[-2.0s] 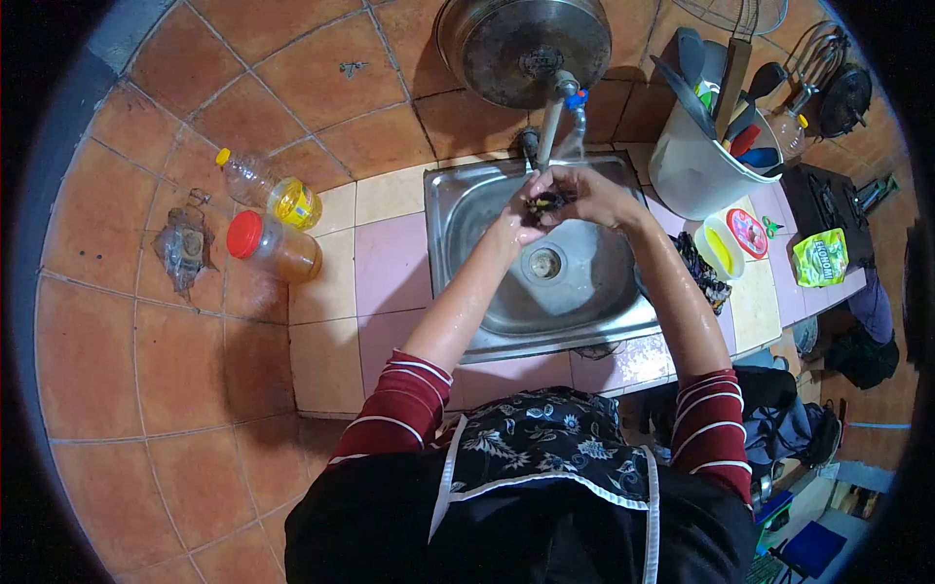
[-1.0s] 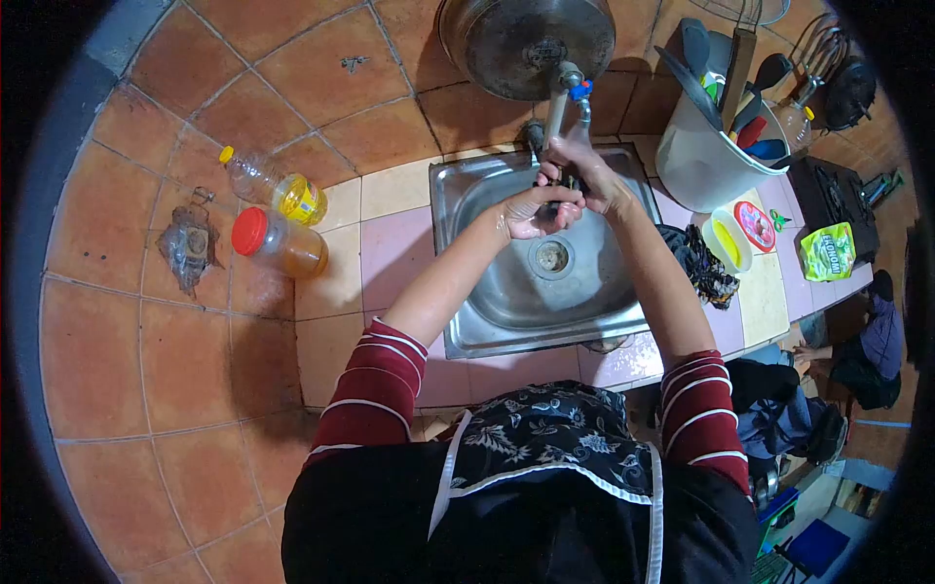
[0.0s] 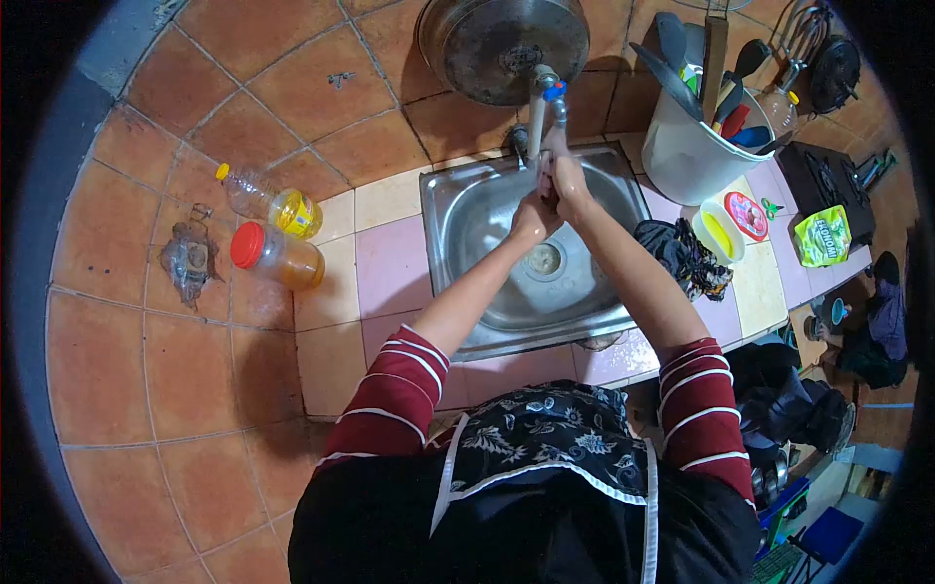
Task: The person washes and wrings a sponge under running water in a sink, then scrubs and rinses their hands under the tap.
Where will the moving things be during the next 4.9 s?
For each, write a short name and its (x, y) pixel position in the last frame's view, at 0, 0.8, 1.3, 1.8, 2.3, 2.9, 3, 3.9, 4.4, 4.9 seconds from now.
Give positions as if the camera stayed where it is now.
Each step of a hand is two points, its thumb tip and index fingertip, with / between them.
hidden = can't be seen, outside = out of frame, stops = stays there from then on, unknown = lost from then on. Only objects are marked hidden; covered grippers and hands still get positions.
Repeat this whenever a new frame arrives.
olive-green and black cloth sponge: (546, 198) (536, 202) (554, 225) (588, 247) (629, 246) (661, 242) (665, 242) (626, 238) (633, 226) (627, 234)
left hand: (568, 208)/(558, 194) (502, 190)/(526, 192) (541, 193)/(555, 197) (581, 227)/(606, 226) (625, 222)/(639, 236) (652, 214)/(673, 225) (655, 213)/(675, 224) (614, 214)/(635, 213) (616, 209)/(636, 206) (591, 201)/(608, 206)
right hand: (551, 140)/(535, 159) (586, 227)/(577, 224) (580, 197)/(571, 197) (633, 199)/(635, 196) (699, 236)/(715, 217) (735, 199)/(722, 220) (722, 196)/(701, 208) (715, 218)/(712, 235) (644, 263)/(643, 248) (661, 219)/(646, 213)

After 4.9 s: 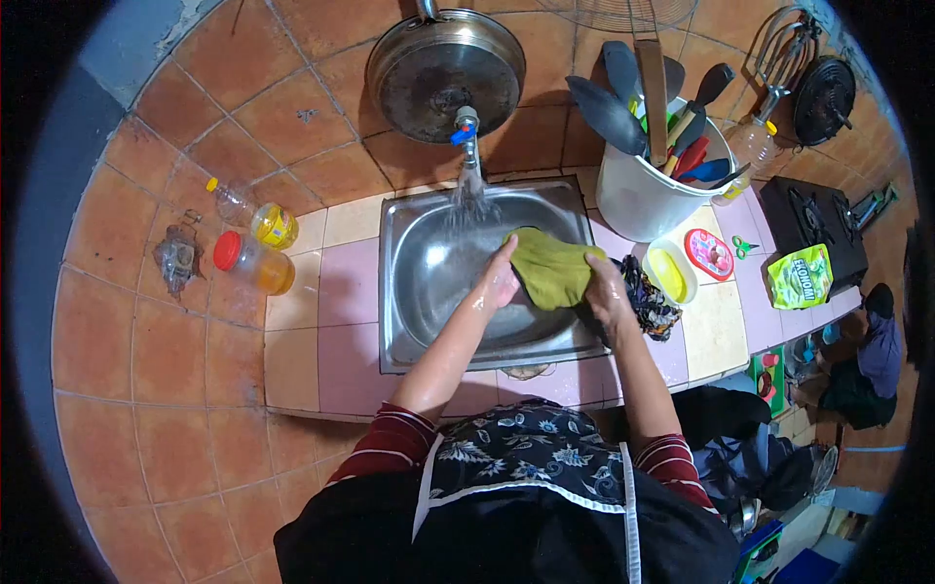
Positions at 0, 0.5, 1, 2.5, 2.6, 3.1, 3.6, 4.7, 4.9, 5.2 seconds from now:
olive-green and black cloth sponge: (554, 269) (554, 268) hidden (537, 259) (535, 273) (524, 253) (539, 272) (500, 265) (512, 280) (513, 270)
left hand: (518, 235)/(540, 241) (533, 231)/(546, 236) (545, 248)/(560, 253) (502, 227)/(516, 228) (524, 237)/(537, 245) (509, 233)/(526, 244) (524, 236)/(543, 249) (488, 240)/(511, 253) (496, 237)/(522, 241) (497, 246)/(522, 251)
right hand: (588, 256)/(577, 249) (563, 233)/(556, 228) (559, 217)/(557, 228) (488, 271)/(492, 268) (530, 215)/(532, 228) (500, 248)/(500, 257) (558, 200)/(554, 213) (460, 304)/(472, 301) (501, 237)/(503, 244) (494, 253)/(498, 260)

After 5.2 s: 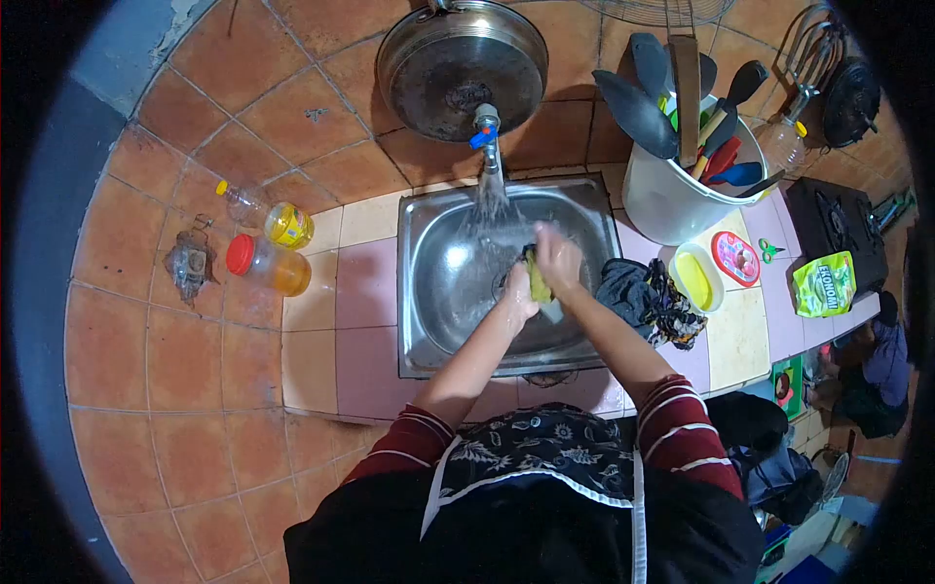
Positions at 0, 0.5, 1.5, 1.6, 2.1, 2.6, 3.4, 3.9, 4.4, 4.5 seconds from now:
olive-green and black cloth sponge: (536, 276) (514, 262) (504, 254) (492, 279) (489, 231) (464, 236) (495, 251) (496, 252) (498, 257) (496, 266)
left hand: (520, 249)/(546, 255) (522, 260)/(525, 278) (503, 229)/(519, 238) (489, 226)/(506, 231) (477, 190)/(508, 188) (473, 215)/(480, 226) (488, 223)/(504, 228) (480, 225)/(493, 227) (493, 237)/(507, 237) (493, 224)/(507, 230)
right hand: (516, 258)/(521, 266) (504, 275)/(506, 278) (502, 236)/(504, 256) (502, 210)/(504, 233) (485, 167)/(500, 182) (455, 215)/(468, 228) (491, 224)/(496, 219) (499, 222)/(497, 225) (468, 223)/(473, 225) (476, 212)/(485, 221)

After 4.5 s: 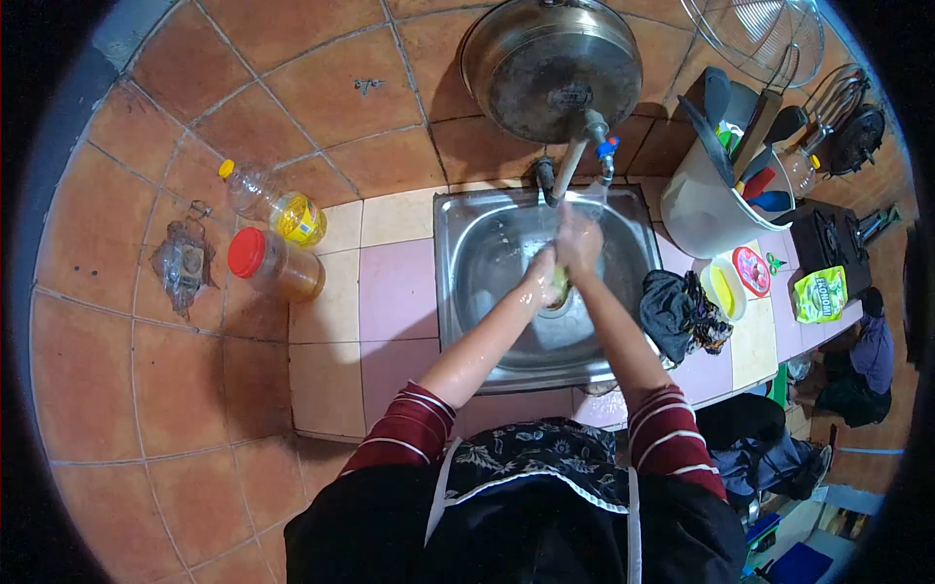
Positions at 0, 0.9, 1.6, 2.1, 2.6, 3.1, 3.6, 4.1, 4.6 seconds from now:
olive-green and black cloth sponge: (560, 276) (530, 240) (570, 270) (558, 268) (542, 251) (559, 277) (568, 255) (541, 254) (569, 258)
left hand: (554, 232)/(570, 238) (537, 224)/(552, 241) (546, 238)/(553, 229) (543, 248)/(570, 263) (535, 238)/(557, 250) (548, 248)/(570, 263) (543, 248)/(542, 250) (502, 244)/(499, 243) (531, 234)/(553, 242)
right hand: (548, 219)/(550, 228) (548, 230)/(537, 239) (562, 233)/(560, 236) (557, 233)/(556, 237) (544, 241)/(543, 261) (573, 222)/(569, 234) (576, 234)/(576, 251) (565, 225)/(570, 238) (519, 266)/(532, 268)

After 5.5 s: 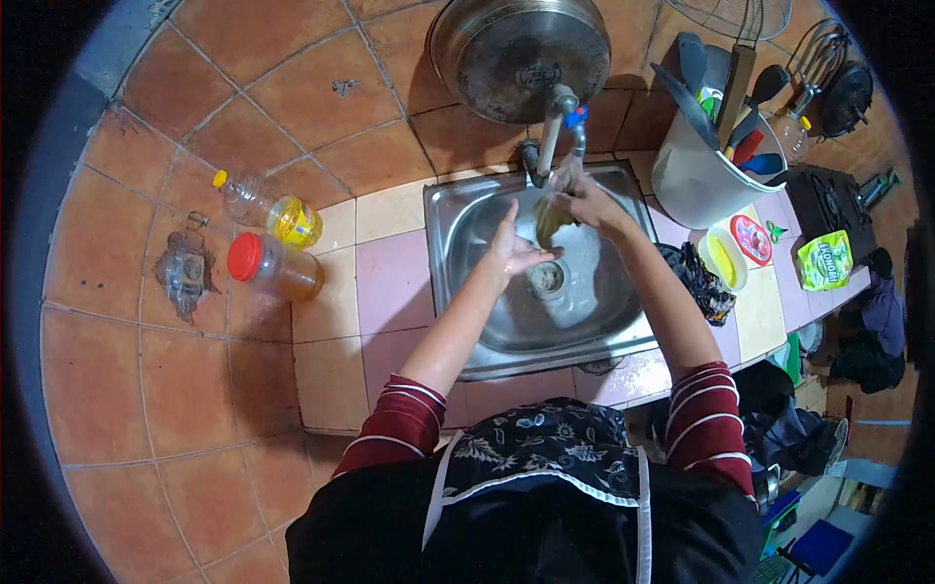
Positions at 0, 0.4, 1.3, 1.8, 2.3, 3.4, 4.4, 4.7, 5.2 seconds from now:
olive-green and black cloth sponge: (552, 218) (554, 212) (560, 220) (560, 219) (561, 217) (555, 236) (553, 238) (547, 231) (547, 209)
left hand: (519, 200)/(550, 215) (551, 176)/(573, 204) (578, 244)/(575, 244) (561, 228)/(558, 212) (552, 223)/(557, 215) (556, 213)/(557, 216) (540, 211)/(562, 215) (537, 203)/(561, 208) (519, 210)/(517, 208)
right hand: (550, 198)/(551, 180) (562, 217)/(555, 191) (545, 162)/(549, 179) (553, 172)/(548, 193) (556, 194)/(563, 188) (556, 196)/(550, 197) (553, 198)/(549, 214) (556, 197)/(556, 209) (581, 204)/(573, 190)

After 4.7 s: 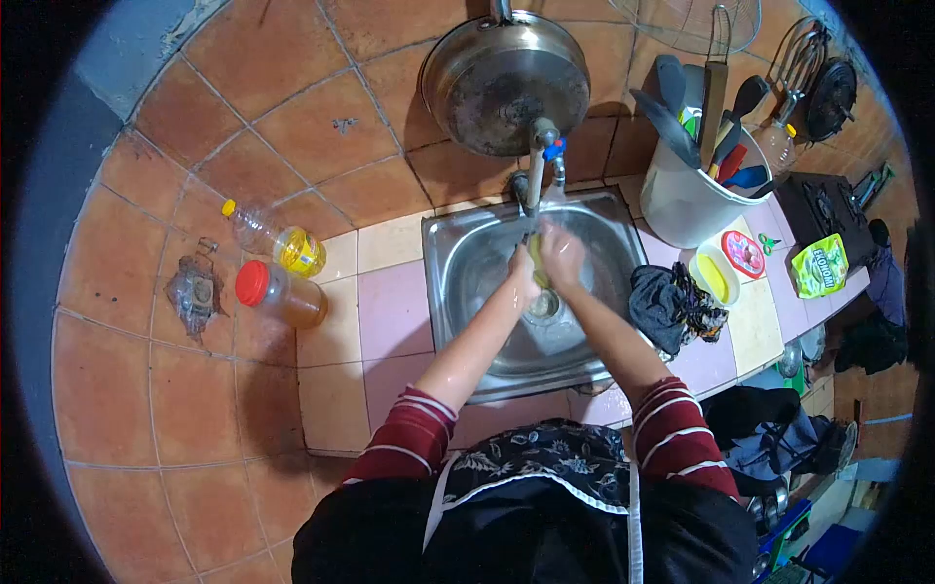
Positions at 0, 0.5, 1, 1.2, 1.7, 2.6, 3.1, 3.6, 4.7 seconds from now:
olive-green and black cloth sponge: (538, 258) (536, 238) (550, 248) (553, 250) (567, 268) (584, 288) (626, 293) (655, 276) (667, 270)
left hand: (528, 232)/(551, 236) (509, 240)/(508, 238) (519, 241)/(531, 244) (528, 243)/(534, 236) (557, 268)/(534, 225) (582, 276)/(579, 275) (621, 288)/(620, 283) (616, 255)/(652, 252) (634, 241)/(669, 238)
right hand: (543, 225)/(545, 237) (568, 231)/(561, 218) (588, 224)/(571, 217) (584, 227)/(570, 220) (563, 248)/(549, 250) (588, 238)/(581, 259) (656, 267)/(655, 259) (697, 292)/(704, 260) (721, 277)/(716, 279)

